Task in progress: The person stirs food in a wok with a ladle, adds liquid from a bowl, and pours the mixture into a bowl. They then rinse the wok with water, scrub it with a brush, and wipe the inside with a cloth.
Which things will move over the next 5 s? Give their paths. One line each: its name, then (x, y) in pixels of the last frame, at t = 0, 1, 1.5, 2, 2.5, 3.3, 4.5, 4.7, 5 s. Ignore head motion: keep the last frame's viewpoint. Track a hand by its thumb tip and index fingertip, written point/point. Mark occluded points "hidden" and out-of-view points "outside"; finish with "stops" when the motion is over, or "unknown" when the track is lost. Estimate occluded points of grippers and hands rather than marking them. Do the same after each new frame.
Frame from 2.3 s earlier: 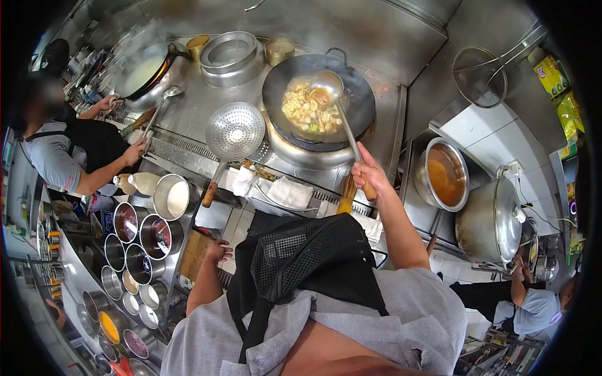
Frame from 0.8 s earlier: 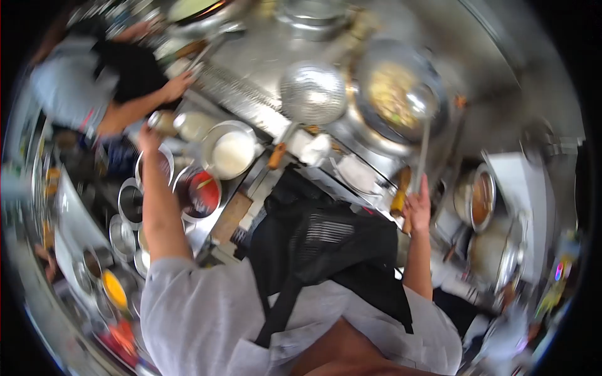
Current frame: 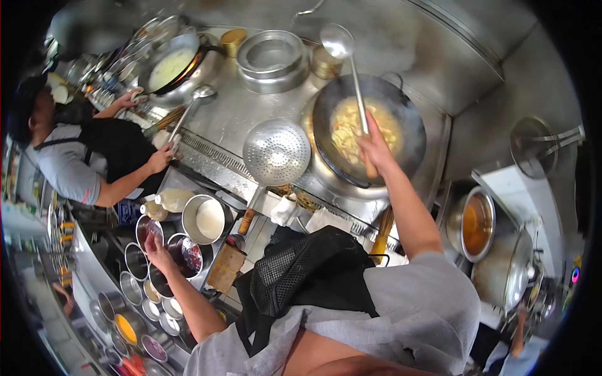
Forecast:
steel ladle with wooden handle: (357, 89) (286, 91) (231, 240) (232, 252) (228, 259) (225, 255) (398, 186) (398, 185) (393, 186)
left hand: (156, 234)/(151, 231) (216, 249)/(207, 236) (220, 256)/(209, 240) (222, 255)/(210, 239) (224, 256)/(211, 239) (221, 258)/(208, 239) (257, 270)/(256, 266) (262, 270)/(261, 258) (239, 270)/(241, 260)
right hand: (359, 139)/(366, 111) (322, 126)/(308, 98) (286, 278)/(266, 253) (280, 278)/(250, 258) (279, 284)/(247, 263) (263, 269)/(240, 246) (409, 218)/(406, 193) (409, 218)/(408, 195) (393, 218)/(397, 198)

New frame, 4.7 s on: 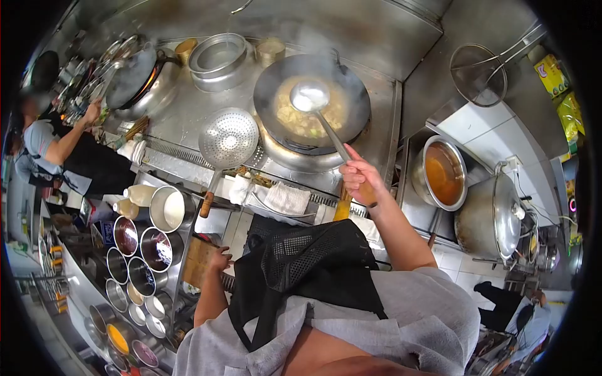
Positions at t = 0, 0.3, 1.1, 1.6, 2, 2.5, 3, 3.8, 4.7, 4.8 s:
steel ladle with wooden handle: (329, 132) (322, 132) (335, 140) (340, 134) (337, 141) (328, 142) (322, 145) (332, 126) (328, 138) (353, 127)
left hand: (231, 254)/(229, 243) (212, 260)/(213, 250) (208, 242)/(211, 236) (220, 247)/(220, 237) (219, 248)/(217, 237) (217, 249)/(216, 239) (212, 257)/(213, 246) (212, 263)/(214, 253) stops
right hand: (347, 160)/(344, 140) (328, 161)/(331, 143) (344, 158)/(344, 145) (346, 151)/(345, 138) (340, 179)/(345, 152) (327, 173)/(339, 148) (323, 178)/(334, 152) (331, 166)/(338, 139) (334, 172)/(340, 147) (348, 161)/(356, 136)

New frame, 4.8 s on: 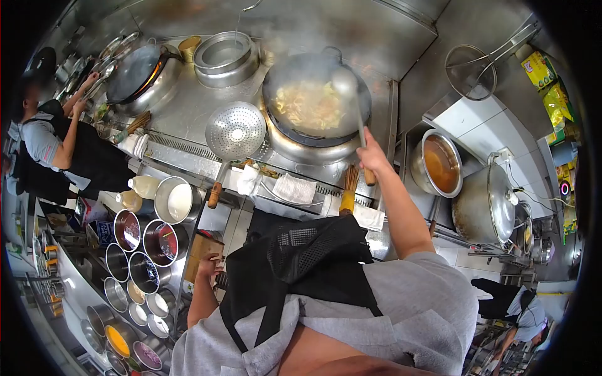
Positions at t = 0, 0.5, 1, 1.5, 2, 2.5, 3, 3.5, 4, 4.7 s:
steel ladle with wooden handle: (359, 118) (324, 133) (356, 134) (338, 115) (333, 131) (327, 127) (328, 120) (336, 118) (359, 114) (326, 136)
left hand: (215, 259)/(219, 250) (210, 258)/(214, 248) (218, 253)/(223, 245) (213, 238)/(217, 230) (216, 251)/(222, 242) (216, 233)/(222, 227) (217, 251)/(220, 244) (222, 251)/(224, 246) (212, 253)/(215, 249) (220, 264)/(223, 261)
right hand: (356, 149)/(362, 126) (340, 154)/(335, 139) (391, 197)/(382, 160) (362, 161)/(351, 132) (346, 174)/(348, 145) (340, 170)/(338, 141) (339, 163)/(337, 134) (348, 162)/(345, 133) (358, 146)/(363, 123) (317, 163)/(334, 144)

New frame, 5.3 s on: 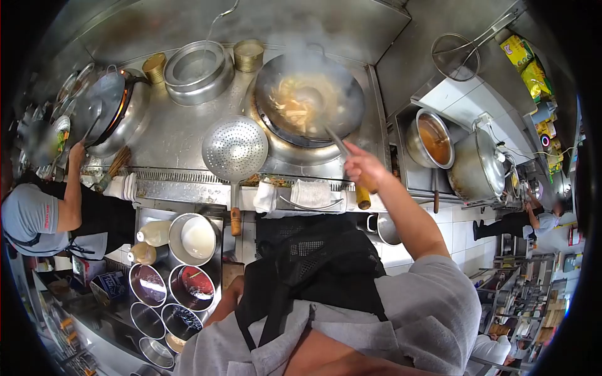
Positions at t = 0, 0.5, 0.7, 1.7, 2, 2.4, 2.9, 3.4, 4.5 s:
steel ladle with wooden handle: (333, 135) (348, 131) (356, 121) (373, 86) (310, 62) (207, 66) (190, 77) (204, 84) (255, 130)
left hand: (254, 280)/(254, 279) (262, 265)/(259, 261) (266, 260)/(262, 255) (266, 261)/(270, 252) (247, 261)/(249, 252) (255, 295)/(256, 291) (247, 290)/(248, 286) (252, 281)/(253, 275) (293, 325)/(288, 318)
right hand: (346, 160)/(346, 143) (357, 164)/(355, 143) (365, 147)/(364, 126) (381, 121)/(386, 97) (309, 98)/(313, 88) (211, 92)/(211, 81) (192, 96)/(191, 92) (231, 119)/(222, 94) (296, 162)/(284, 136)

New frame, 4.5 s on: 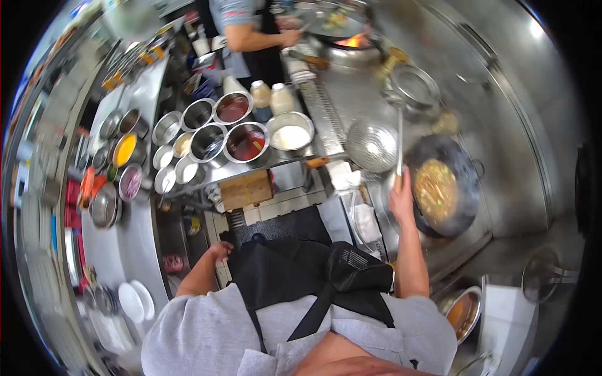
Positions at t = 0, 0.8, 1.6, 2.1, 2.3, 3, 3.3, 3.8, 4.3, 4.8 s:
steel ladle with wooden handle: (400, 139) (108, 177) (86, 184) (86, 191) (82, 200) (139, 220) (308, 242) (449, 206) (485, 207) (485, 215)
left hand: (228, 251)/(234, 246) (162, 254)/(164, 242) (161, 272)/(159, 258) (156, 267)/(155, 254) (156, 266)/(156, 252) (199, 262)/(206, 251) (232, 265)/(238, 260) (259, 214)/(268, 210) (282, 197)/(292, 197) (291, 198)/(302, 199)
right hand: (392, 185)/(407, 165) (143, 186)/(143, 171) (111, 171)/(106, 167) (110, 175)/(107, 178) (107, 188)/(104, 183) (199, 247)/(201, 225) (345, 295)/(343, 260) (437, 254)/(444, 234) (466, 247)/(477, 238) (471, 238)/(477, 227)

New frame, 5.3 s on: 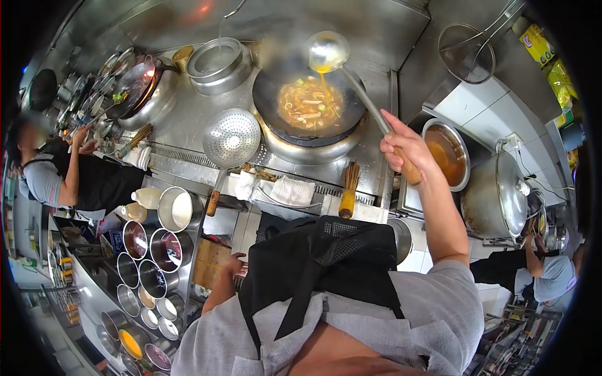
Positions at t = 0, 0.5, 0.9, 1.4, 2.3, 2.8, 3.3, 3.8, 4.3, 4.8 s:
steel ladle with wooden handle: (365, 99) (347, 118) (325, 133) (299, 184) (296, 194) (320, 134) (385, 127) (434, 176) (403, 138) (382, 79)
small folded white cloth: (243, 185) (243, 185) (243, 185) (243, 185) (243, 185) (243, 185) (243, 185) (248, 181) (224, 134) (288, 139)
pinch of chopped green herbs: hidden hidden hidden (143, 373) (125, 368) (172, 196) (304, 102) stops
left hand: (243, 262)/(246, 251) (242, 267)/(239, 256) (200, 334)/(193, 329) (145, 374)/(144, 373) (124, 364)/(125, 362) (167, 198)/(168, 200) (243, 151)/(230, 139) (250, 188)/(246, 172) (230, 132)/(237, 130) (282, 123)/(295, 131)
right hand: (388, 138)/(385, 111) (359, 158)/(360, 131) (343, 160)/(339, 138) (291, 208)/(286, 191) (287, 260)/(285, 250) (342, 165)/(347, 141) (372, 187)/(382, 168) (411, 205)/(432, 196) (393, 196)/(412, 172) (374, 164)/(398, 130)

